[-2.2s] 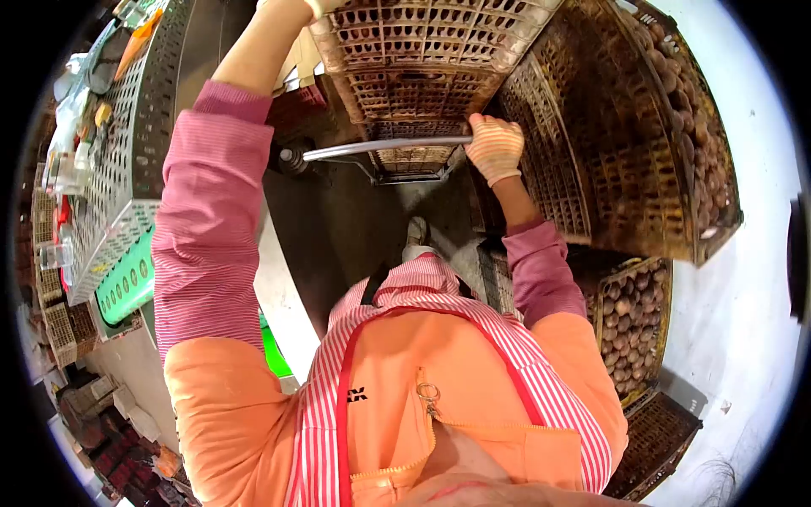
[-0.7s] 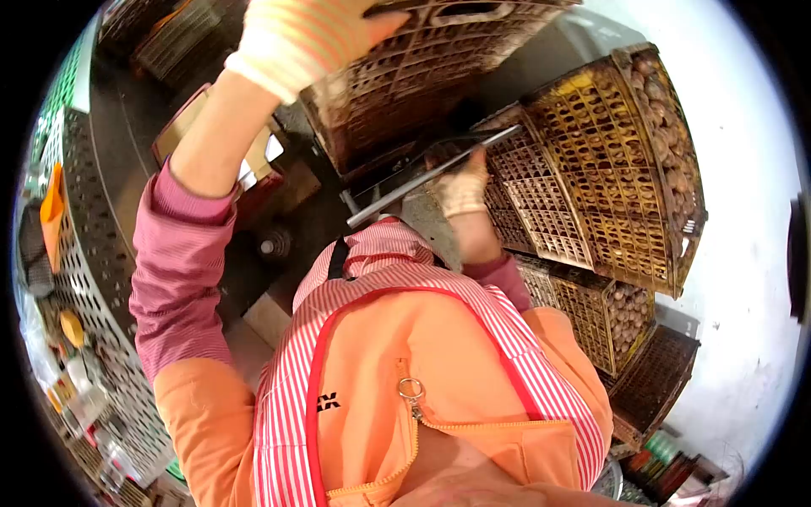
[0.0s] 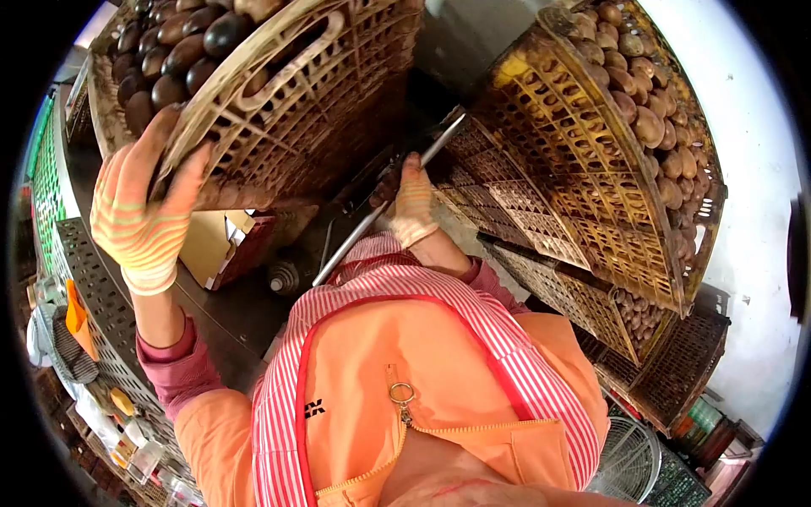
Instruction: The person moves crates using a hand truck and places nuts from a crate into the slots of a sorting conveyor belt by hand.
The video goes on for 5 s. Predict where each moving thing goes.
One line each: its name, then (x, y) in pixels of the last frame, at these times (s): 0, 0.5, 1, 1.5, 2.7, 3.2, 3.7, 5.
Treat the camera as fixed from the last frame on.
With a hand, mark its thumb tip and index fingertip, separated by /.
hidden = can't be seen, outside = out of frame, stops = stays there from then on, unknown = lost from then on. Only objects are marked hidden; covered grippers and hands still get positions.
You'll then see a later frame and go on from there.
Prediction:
metal hand truck: (387, 203) (407, 153) (415, 149) (393, 210) hidden hidden hidden hidden
tan plastic crate of dark nuts: (253, 89) (290, 14) (285, 19) (324, 51) hidden hidden hidden (200, 12)
cardboard-covered box: (226, 243) (226, 243) (226, 243) (226, 243) (196, 209) (188, 205) (191, 201) (121, 118)
left hand: (199, 142)/(169, 107) (186, 144)/(153, 112) (197, 140)/(164, 108) (114, 270)/(84, 257) (258, 191)/(260, 186) (231, 222)/(232, 197) (238, 209)/(236, 199) (185, 32)/(209, 23)
right hand: (411, 149)/(402, 169) (384, 131)/(382, 151) (382, 138)/(385, 152) (415, 147)/(406, 164) unknown

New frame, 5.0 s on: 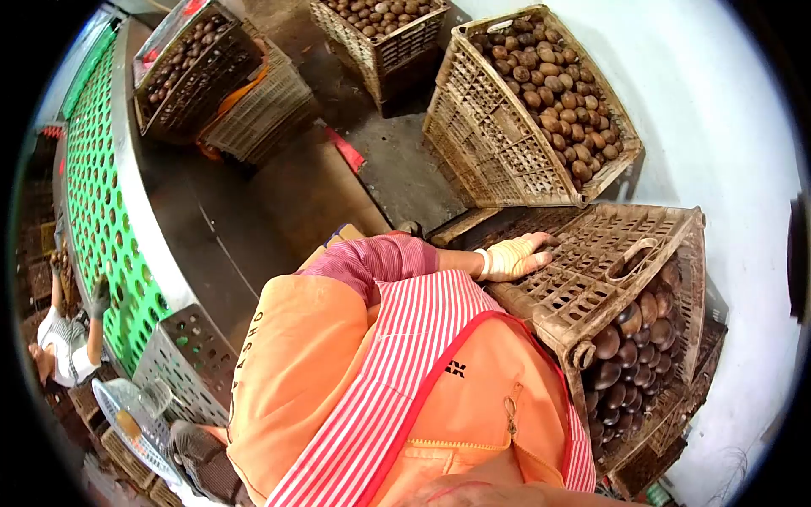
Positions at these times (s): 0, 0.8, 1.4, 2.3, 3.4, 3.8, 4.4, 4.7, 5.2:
small handful of brown nuts: hidden hidden hidden (163, 96) (101, 208) (98, 228) (104, 208) (93, 189) hidden
small handful of brown nuts: hidden hidden hidden (205, 38) (101, 175) (92, 155) hidden hidden hidden
left hand: (549, 260)/(553, 241) (183, 99)/(173, 92) (158, 101)/(157, 104) (172, 97)/(173, 89) (100, 203)/(98, 210) (98, 224)/(92, 228) (108, 208)/(102, 206) (94, 188)/(91, 190) (102, 147)/(99, 152)

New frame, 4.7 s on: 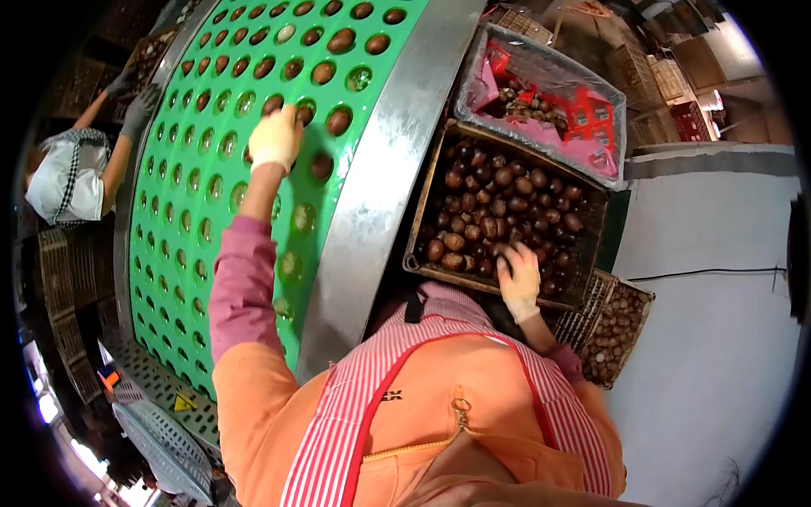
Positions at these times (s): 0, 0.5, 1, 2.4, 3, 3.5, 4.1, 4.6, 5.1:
double handful of brown nuts: hidden hidden (529, 199) (399, 169) (250, 266) (199, 192) hidden hidden hidden
left hand: (300, 123)/(294, 110) (375, 59)/(365, 51) (497, 198)/(501, 153) (411, 204)/(378, 135) (254, 258)/(236, 250) (206, 188)/(198, 189) (254, 264)/(245, 249) (274, 278)/(257, 253) (249, 225)/(233, 203)
right hand: (502, 260)/(505, 247) (511, 272)/(515, 265) (547, 213)/(569, 189) (402, 146)/(390, 137) (230, 209)/(229, 203) (227, 127)/(215, 120) (268, 272)/(251, 265) (300, 187)/(292, 177) (326, 82)/(312, 72)

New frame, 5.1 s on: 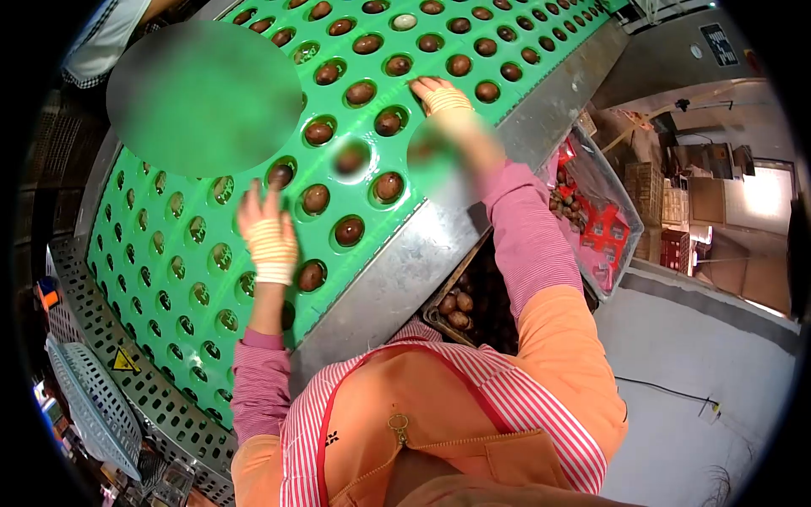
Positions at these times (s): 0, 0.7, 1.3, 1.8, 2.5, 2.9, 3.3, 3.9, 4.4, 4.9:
double handful of brown nuts: hidden hidden hidden (505, 337) (517, 333) (523, 318) (254, 345) (189, 302) hidden hidden
left hand: (286, 214)/(281, 181) (252, 220)/(248, 204) (301, 231)/(273, 200) (474, 341)/(492, 292) (509, 351)/(515, 299) (517, 347)/(529, 285) (286, 366)/(235, 304) (203, 311)/(202, 308) (211, 297)/(195, 276) (201, 233)/(199, 219)
right hand: (429, 101)/(421, 83) (450, 80)/(438, 69) (533, 198)/(547, 184) (513, 350)/(541, 326) (524, 315)/(518, 300) (537, 298)/(530, 281) (239, 317)/(240, 291) (198, 240)/(175, 240) (206, 248)/(189, 243) (288, 328)/(274, 320)

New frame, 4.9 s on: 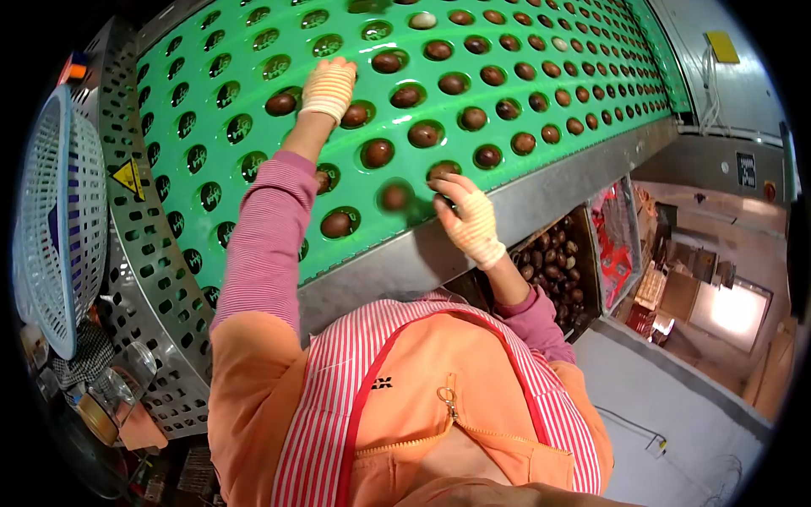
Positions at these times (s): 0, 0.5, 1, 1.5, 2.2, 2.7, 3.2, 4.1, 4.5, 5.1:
small handful of brown nuts: hidden hidden hidden hidden (533, 284) (565, 290) (227, 241) (184, 152) hidden hidden
small handful of brown nuts: hidden hidden hidden hidden (559, 302) (560, 307) (431, 200) (241, 118) hidden hidden
left hand: (344, 82)/(349, 69) (285, 102)/(286, 83) (398, 204)/(411, 188) (539, 307)/(559, 291) (527, 305)/(534, 293) (561, 309)/(564, 285) (239, 233)/(226, 222) (182, 138)/(187, 130) (284, 209)/(271, 187) (333, 201)/(322, 183)
right hand: (442, 199)/(436, 183) (540, 281)/(541, 274) (576, 321)/(578, 316) (557, 324)/(579, 316) (549, 308)/(555, 293) (559, 303)/(560, 292) (415, 226)/(415, 184) (239, 124)/(233, 105) (356, 168)/(350, 149) (540, 273)/(541, 265)

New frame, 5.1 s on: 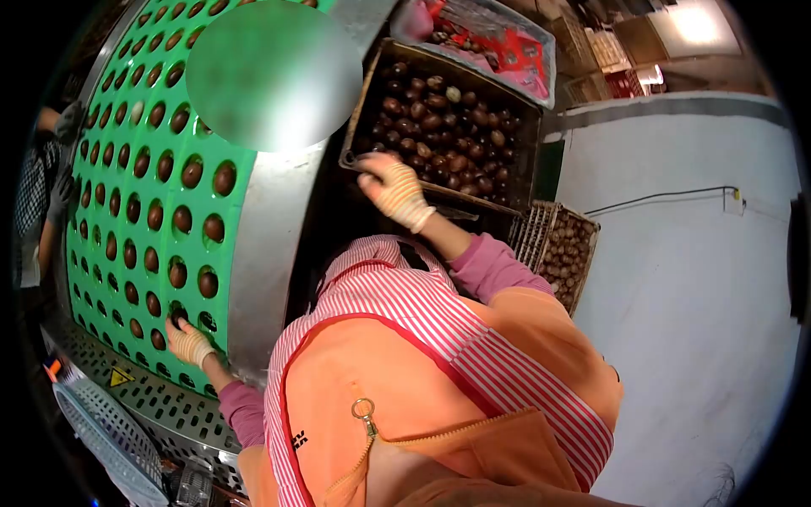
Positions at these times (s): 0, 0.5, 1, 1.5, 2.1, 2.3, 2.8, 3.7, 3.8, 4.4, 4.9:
small handful of brown nuts: hidden (422, 118) (430, 136) (327, 172) (181, 282) (144, 264) (112, 271) hidden hidden hidden hidden
left hand: (181, 319)/(168, 316) (281, 204)/(254, 178) (357, 202)/(340, 184) (237, 238)/(221, 235) (197, 307)/(192, 288) (210, 351)/(190, 342) (212, 355)/(202, 348) (188, 288)/(172, 282) (205, 252)/(190, 244) (430, 199)/(423, 158) (422, 235)/(418, 194)
right hand: (364, 179)/(360, 169) (403, 141)/(409, 113) (410, 133)/(408, 125) (309, 180)/(294, 166) (168, 287)/(160, 273) (151, 274)/(136, 265) (116, 274)/(105, 263) (429, 112)/(430, 103) (459, 122)/(460, 114) (485, 193)/(505, 157) (450, 212)/(455, 181)

